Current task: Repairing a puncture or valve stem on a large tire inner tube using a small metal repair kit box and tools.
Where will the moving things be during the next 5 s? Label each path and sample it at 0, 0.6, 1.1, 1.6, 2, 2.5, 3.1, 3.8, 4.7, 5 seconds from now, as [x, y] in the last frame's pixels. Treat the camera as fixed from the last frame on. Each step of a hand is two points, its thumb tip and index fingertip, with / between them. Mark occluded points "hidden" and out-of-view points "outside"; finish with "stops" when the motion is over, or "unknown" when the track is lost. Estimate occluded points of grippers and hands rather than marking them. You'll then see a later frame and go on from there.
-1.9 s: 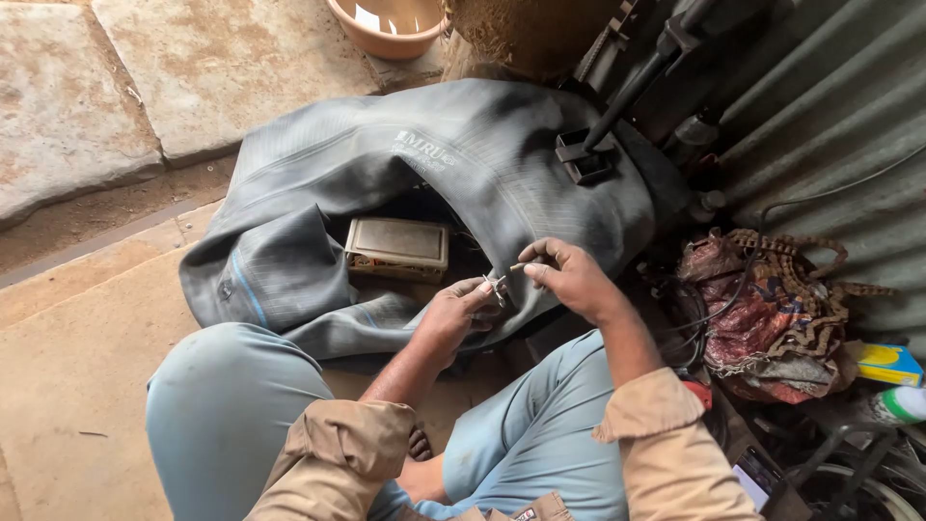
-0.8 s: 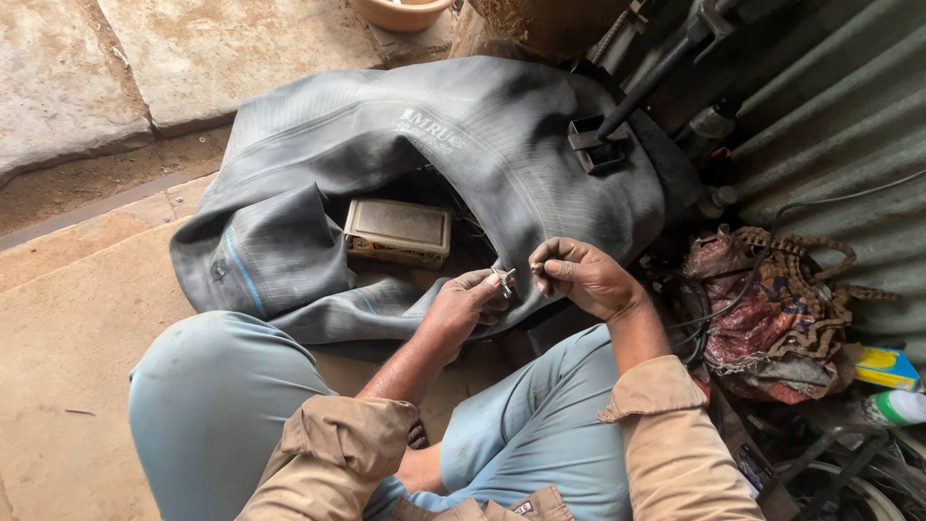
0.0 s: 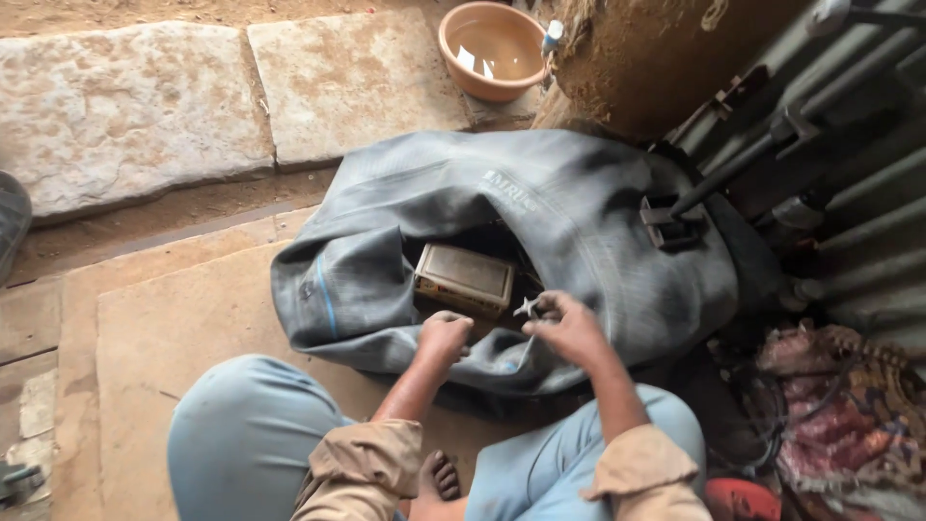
small beige repair kit box with hinged lid: [464, 281] [459, 257] [469, 247] [466, 251] [453, 271] [459, 260] [449, 274] [437, 286] stops
star-shaped metal valve tool: [528, 308] [529, 335] [530, 338] [531, 338] [530, 340] [530, 339] [527, 338] stops
left hand: [469, 320]/[470, 324] [439, 293]/[441, 298] [470, 272]/[450, 275] [470, 271]/[461, 272] [469, 284]/[459, 276] [447, 279]/[448, 269] [458, 281]/[453, 273] [470, 291]/[457, 281] [470, 282]/[458, 277] [448, 267]/[453, 270]
right hand: [528, 325]/[539, 301] [506, 346]/[512, 354] [507, 340]/[512, 346] [506, 334]/[511, 345] stops

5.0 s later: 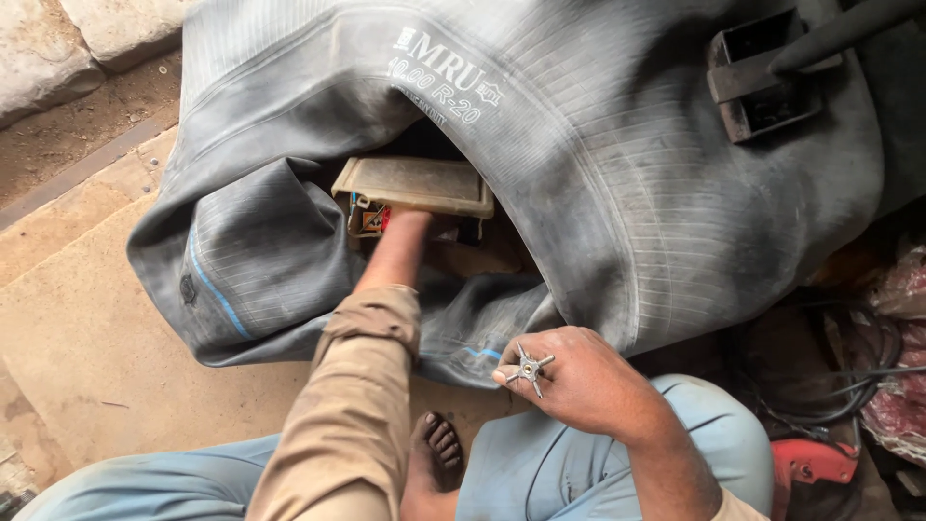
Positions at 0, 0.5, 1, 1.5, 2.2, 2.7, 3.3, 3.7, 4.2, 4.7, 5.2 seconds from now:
small beige repair kit box with hinged lid: [414, 197] [407, 201] [412, 212] [418, 205] [417, 199] [419, 192] [413, 191] [412, 189] [414, 193] [417, 220] [417, 220]
star-shaped metal valve tool: [528, 368] [520, 361] [521, 361] [518, 354] [524, 346] [522, 346] [521, 348] [521, 346] [517, 339] [513, 338] [502, 343]
small silver valve piece: hidden hidden hidden hidden hidden hidden hidden hidden hidden [366, 211] [459, 282]
left hand: [429, 160]/[439, 157] [430, 225]/[443, 225] [393, 247]/[400, 250] [402, 190]/[392, 161] [399, 164]/[382, 173] [386, 182]/[372, 179] [387, 168]/[380, 168] [388, 173]/[381, 163] [357, 196]/[354, 174] [370, 221]/[379, 210] [457, 303]/[447, 271]
right hand: [493, 378]/[508, 377] [494, 382]/[509, 377] [500, 390]/[518, 385] [497, 378]/[513, 373] [496, 364]/[510, 362] [494, 361]/[509, 362] [493, 360]/[509, 362] [493, 360]/[506, 365] [495, 362]/[513, 357] [495, 366]/[515, 363] [507, 367]/[496, 351]

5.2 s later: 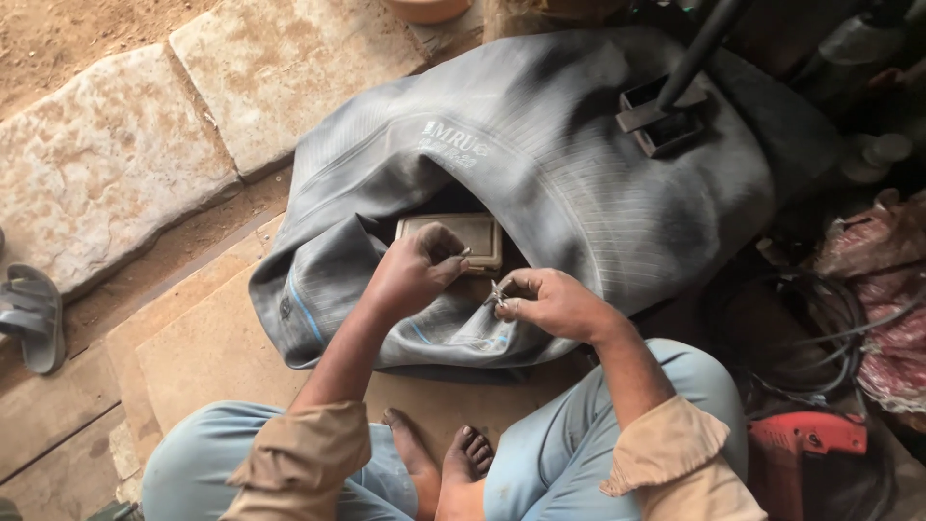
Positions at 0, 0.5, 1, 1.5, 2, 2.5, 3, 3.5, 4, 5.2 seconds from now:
star-shaped metal valve tool: [496, 295] [492, 289] [505, 285] [507, 287] [512, 289] [519, 294] [531, 293] [521, 293] [522, 294] [535, 364]
small silver valve piece: [464, 253] [498, 261] [536, 260] [516, 271] [520, 276] [526, 281] [530, 276] [534, 271] [542, 269] hidden
left hand: [463, 266]/[457, 247] [490, 258]/[494, 256] [506, 289]/[498, 268] [513, 295]/[500, 268] [517, 298]/[501, 269] [526, 308]/[506, 273] [531, 310]/[512, 273] [529, 312]/[511, 274] [531, 311]/[508, 273] [559, 352]/[554, 336]
right hand: [499, 310]/[494, 305] [510, 264]/[502, 255] [528, 252]/[531, 245] [531, 255]/[521, 252] [528, 259]/[530, 272] [530, 260]/[539, 284] [537, 259]/[548, 288] [536, 269]/[525, 262] [529, 283]/[526, 283] [518, 386]/[546, 360]

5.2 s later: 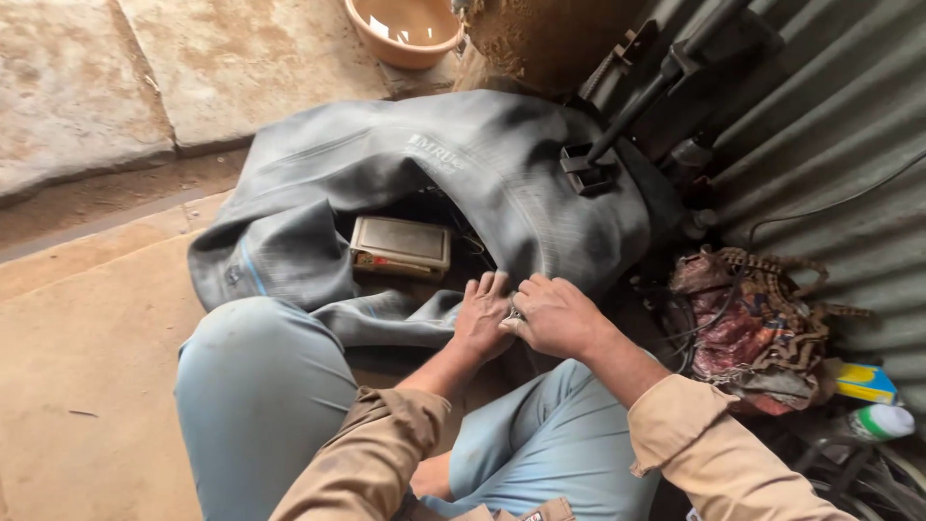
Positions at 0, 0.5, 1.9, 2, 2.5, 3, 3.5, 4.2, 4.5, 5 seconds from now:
star-shaped metal valve tool: [515, 311] [501, 311] hidden hidden [498, 347] [485, 334] [493, 313] [510, 346] [518, 360] [498, 335]
left hand: [514, 320]/[511, 308] [503, 310]/[501, 302] [502, 304]/[497, 299] [500, 302]/[497, 295] [498, 319]/[495, 312] [505, 318]/[501, 313] [512, 302]/[498, 296] [520, 328]/[505, 305] [524, 334]/[508, 312] [506, 339]/[503, 327]
right hand: [503, 327]/[521, 310] [486, 327]/[512, 324] [493, 310]/[507, 270] [490, 330]/[478, 288] [507, 355]/[493, 331] [485, 347]/[490, 324] [487, 313]/[498, 302] [520, 342]/[489, 327] [522, 367]/[505, 344] [496, 359]/[510, 334]

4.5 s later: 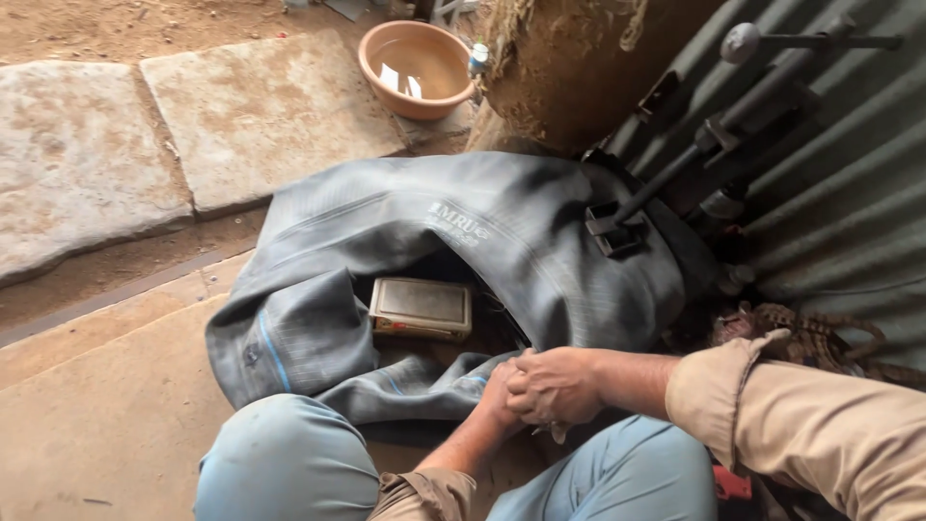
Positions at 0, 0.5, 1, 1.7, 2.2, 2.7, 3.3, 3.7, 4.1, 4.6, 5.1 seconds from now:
star-shaped metal valve tool: [556, 430] [536, 405] [536, 390] [535, 369] [544, 372] [552, 375] [549, 396] [551, 391] [553, 385] [546, 400] [540, 416]
left hand: [557, 397]/[538, 372] [535, 398]/[530, 385] [539, 356]/[526, 337] [536, 361]/[532, 357] [541, 375]/[535, 368] [542, 357]/[511, 323] [549, 348]/[529, 350] [556, 350]/[532, 356] [543, 354]/[525, 352] [542, 359]/[528, 356] [548, 354]/[528, 354]
right hand: [561, 438]/[541, 411] [535, 432]/[548, 403] [545, 362]/[563, 384] [548, 410]/[522, 343] [520, 395]/[519, 398] [549, 401]/[558, 402] [535, 395]/[540, 400] [545, 390]/[543, 393] [551, 381]/[549, 361] [565, 439]/[525, 409] [539, 425]/[558, 403]

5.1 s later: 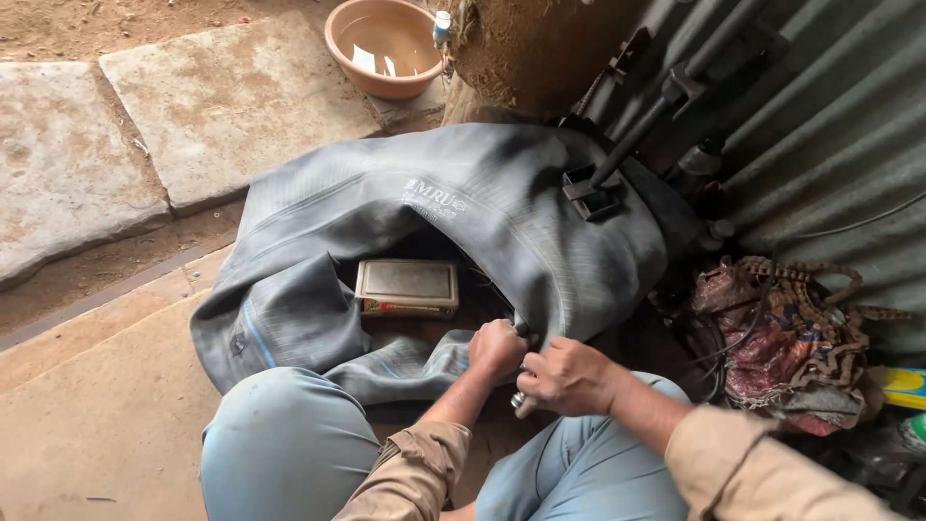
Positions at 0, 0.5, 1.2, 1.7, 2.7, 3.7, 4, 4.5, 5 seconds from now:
star-shaped metal valve tool: [522, 399] [530, 361] [522, 375] [516, 383] hidden [534, 413] [520, 407] [512, 379] [518, 380]
left hand: [532, 337]/[512, 338] [524, 336]/[512, 335] [528, 336]/[517, 339] [519, 344]/[513, 344] [537, 361]/[525, 362] [526, 347]/[520, 350] [527, 348]/[521, 349] [540, 345]/[514, 345] [544, 340]/[515, 344]
right hand: [522, 409]/[540, 385] [520, 363]/[537, 347] [561, 407]/[509, 390] [548, 398]/[548, 394] [567, 409]/[497, 396] [533, 420]/[535, 390] [528, 418]/[533, 388] [509, 412]/[531, 382] [496, 399]/[527, 385]

